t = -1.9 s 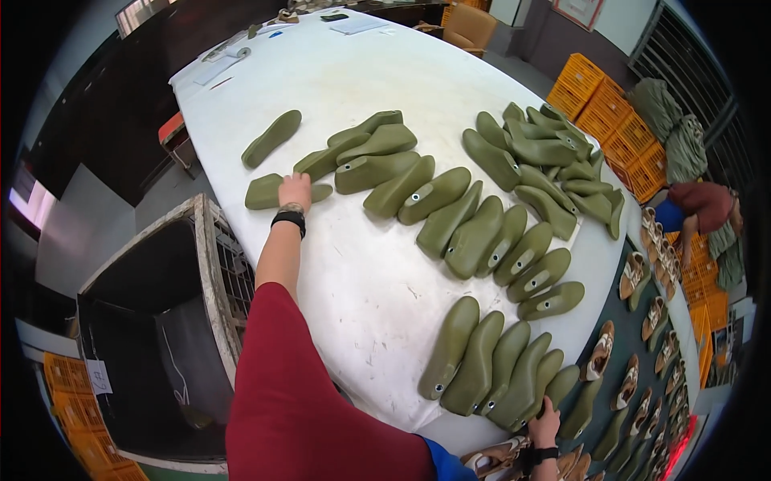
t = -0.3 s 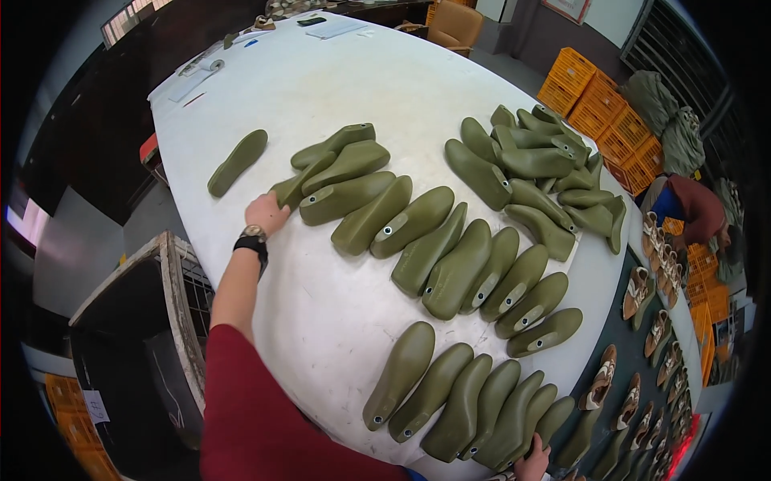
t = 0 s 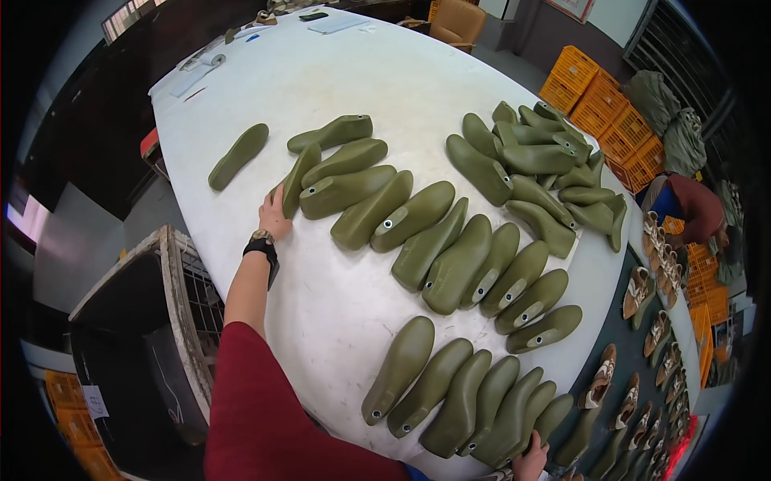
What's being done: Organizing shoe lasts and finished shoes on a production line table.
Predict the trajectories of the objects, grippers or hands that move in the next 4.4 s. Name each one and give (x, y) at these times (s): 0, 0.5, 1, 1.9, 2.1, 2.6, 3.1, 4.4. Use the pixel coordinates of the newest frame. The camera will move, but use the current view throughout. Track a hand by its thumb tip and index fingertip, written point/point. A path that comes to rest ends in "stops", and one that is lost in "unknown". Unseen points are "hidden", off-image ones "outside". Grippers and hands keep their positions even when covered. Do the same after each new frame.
green plastic shoe last: (299, 179) (324, 321) (385, 343) stops
green plastic shoe last: (347, 159) (347, 159) (358, 157) (306, 269) (314, 300) (344, 339) (359, 329) (358, 329)
green plastic shoe last: (239, 156) (239, 156) (239, 156) (239, 156) (239, 156) (239, 156) (239, 156) (253, 181)
left hand: (292, 222)/(284, 186) (309, 352)/(304, 302) (326, 179)/(322, 167) (257, 244)/(276, 217) (324, 304)/(300, 274) (350, 353)/(339, 312) (365, 333)/(352, 289) (244, 198)/(231, 184)

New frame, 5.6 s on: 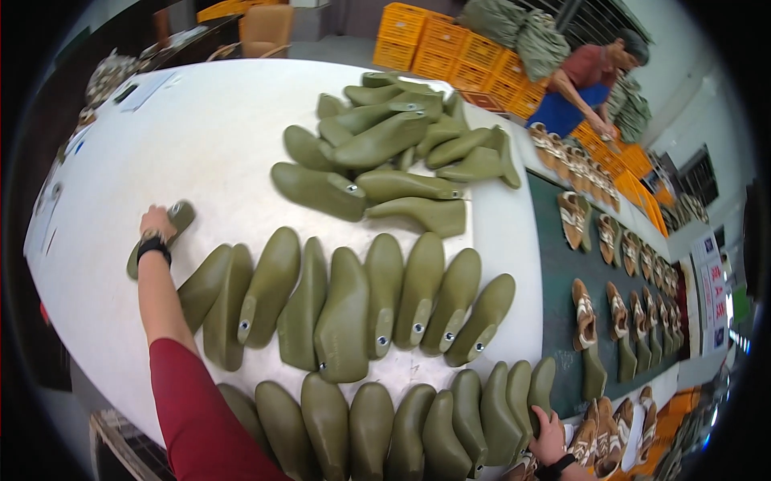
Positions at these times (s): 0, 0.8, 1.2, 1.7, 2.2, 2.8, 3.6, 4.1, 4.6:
green plastic shoe last: (164, 234) (192, 203) outside (608, 479) outside (564, 337) (537, 358) (555, 361) (555, 361)
brown and white sneaker upper: hidden (563, 472) (563, 472) (563, 472) (563, 472) (563, 472) (563, 472) (564, 471) outside
left hand: (169, 233)/(161, 218) (147, 234)/(138, 197) outside outside/(610, 461) outside/(559, 468) (578, 347)/(561, 317) (545, 370)/(539, 343) (533, 468)/(544, 443) outside/(600, 466)
right hand: (533, 438)/(537, 408) (522, 425)/(535, 390) outside outside/(612, 470) outside outside outside outside outside/(608, 476)

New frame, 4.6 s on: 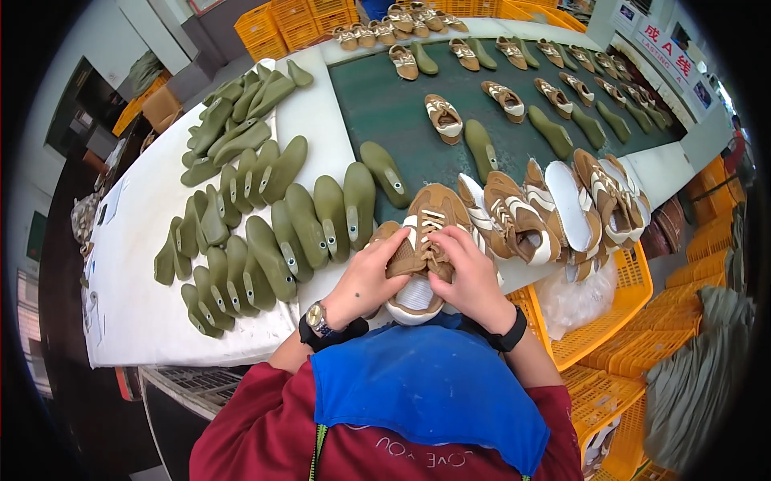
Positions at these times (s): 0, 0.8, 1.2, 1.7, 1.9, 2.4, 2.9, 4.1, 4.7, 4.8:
brown and white sneaker upper: (422, 255) (437, 249) (447, 244) (446, 237) (446, 229) (492, 251) (492, 250) (481, 267) (473, 262) (469, 261)
left hand: (404, 277)/(406, 226) (413, 252)/(417, 232) (430, 263)/(448, 245) (425, 271)/(441, 249) (439, 268)/(458, 234) (443, 273)/(456, 250) (444, 274)/(460, 243) (432, 265)/(442, 239) (440, 277)/(460, 250) (443, 275)/(461, 252)
right hand: (435, 271)/(435, 238) (450, 271)/(440, 260) (461, 270)/(456, 269) (482, 245)/(497, 217) (473, 242)/(483, 210) (469, 254)/(472, 228) (467, 259)/(465, 237) (454, 267)/(457, 250) (464, 273)/(464, 263) (468, 275)/(469, 263)

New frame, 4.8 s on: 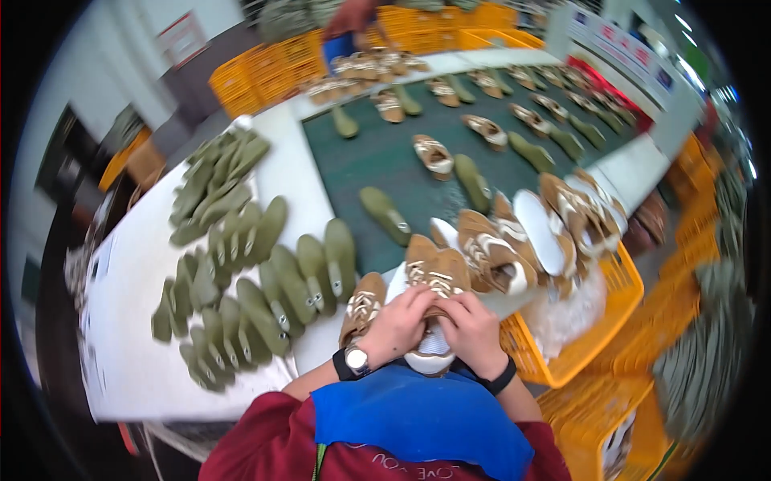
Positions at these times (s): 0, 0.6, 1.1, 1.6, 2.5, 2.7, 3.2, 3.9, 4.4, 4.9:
brown and white sneaker upper: (438, 303) (431, 283) (336, 199) (338, 187) (348, 188) (348, 188) (348, 188) (348, 188) hidden hidden
left hand: (419, 318)/(432, 295) (427, 342)/(423, 297) (346, 220)/(335, 210) (341, 206)/(334, 197) (432, 400)/(460, 375) (444, 406)/(473, 380) (552, 419)/(577, 404) (606, 385)/(617, 379) (648, 333)/(639, 325) (707, 286)/(701, 285)
right hand: (441, 315)/(439, 304) (448, 290)/(445, 271) (475, 322)/(475, 308) (479, 360)/(479, 351) (470, 471)/(481, 427) (473, 471)/(486, 423) (508, 477)/(530, 439) (521, 479)/(538, 460) unknown

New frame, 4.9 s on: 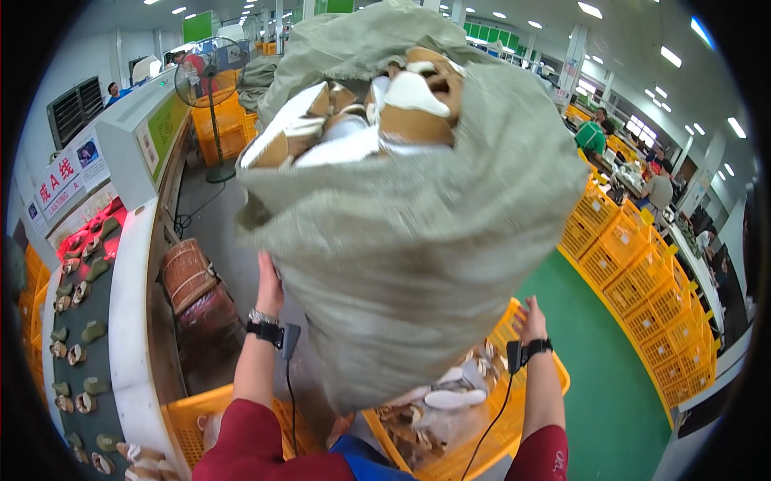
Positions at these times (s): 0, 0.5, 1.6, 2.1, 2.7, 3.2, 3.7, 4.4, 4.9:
large grey-green woven sack of shoe uppers: (410, 228) (426, 224) (395, 250) (415, 221) (418, 196) (415, 149) (421, 175) (421, 257) (456, 248)
right hand: (539, 301)/(531, 303) (516, 320)/(505, 315) (469, 327)/(465, 324) (516, 185)/(512, 181) (533, 132)/(529, 127) (550, 73)/(546, 68) (507, 44)/(502, 41) (550, 302)/(553, 286) (527, 253)/(535, 235)

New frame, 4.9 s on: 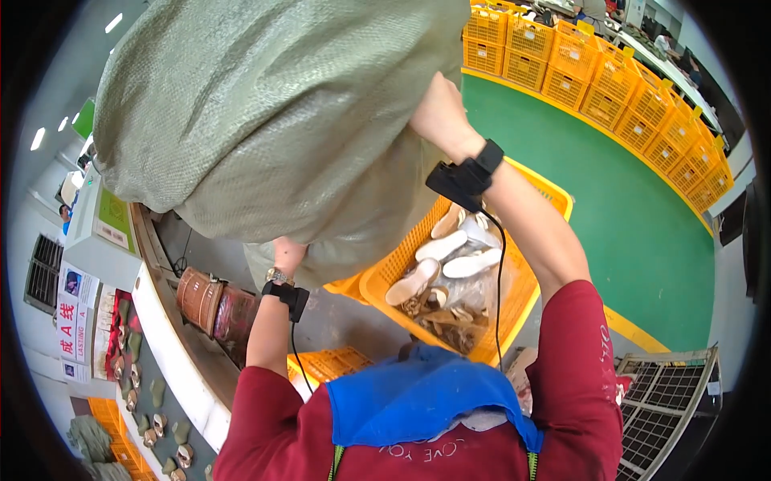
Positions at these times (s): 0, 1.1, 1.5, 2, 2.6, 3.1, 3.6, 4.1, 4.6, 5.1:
large grey-green woven sack of shoe uppers: (289, 126) outside stops
left hand: (319, 233)/(305, 210) (347, 308)/(320, 285) (428, 471)/(399, 469) outside outside outside outside outside outside outside
right hand: (397, 90)/(402, 71) (506, 124)/(511, 90) (460, 435)/(445, 445) (451, 479)/outside outside outside outside outside unknown

